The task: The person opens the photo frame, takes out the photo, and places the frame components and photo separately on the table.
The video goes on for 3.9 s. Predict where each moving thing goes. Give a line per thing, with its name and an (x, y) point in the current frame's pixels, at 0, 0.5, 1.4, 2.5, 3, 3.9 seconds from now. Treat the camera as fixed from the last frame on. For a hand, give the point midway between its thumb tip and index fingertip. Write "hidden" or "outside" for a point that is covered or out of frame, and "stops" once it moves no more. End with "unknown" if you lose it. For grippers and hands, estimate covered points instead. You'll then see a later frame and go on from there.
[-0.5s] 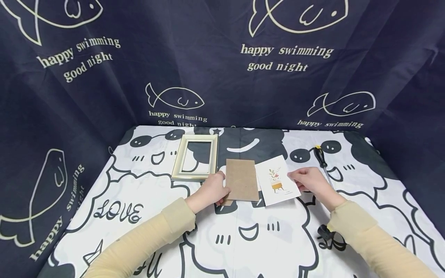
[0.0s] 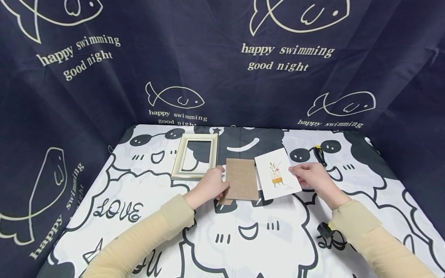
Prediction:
white photo with deer illustration: (277, 174) (264, 161) (247, 150) (241, 159) stops
left hand: (231, 178) (243, 164) (237, 148) (234, 157) (232, 157) (230, 155)
right hand: (295, 171) (282, 159) (265, 150) (258, 161) (257, 163) (259, 165)

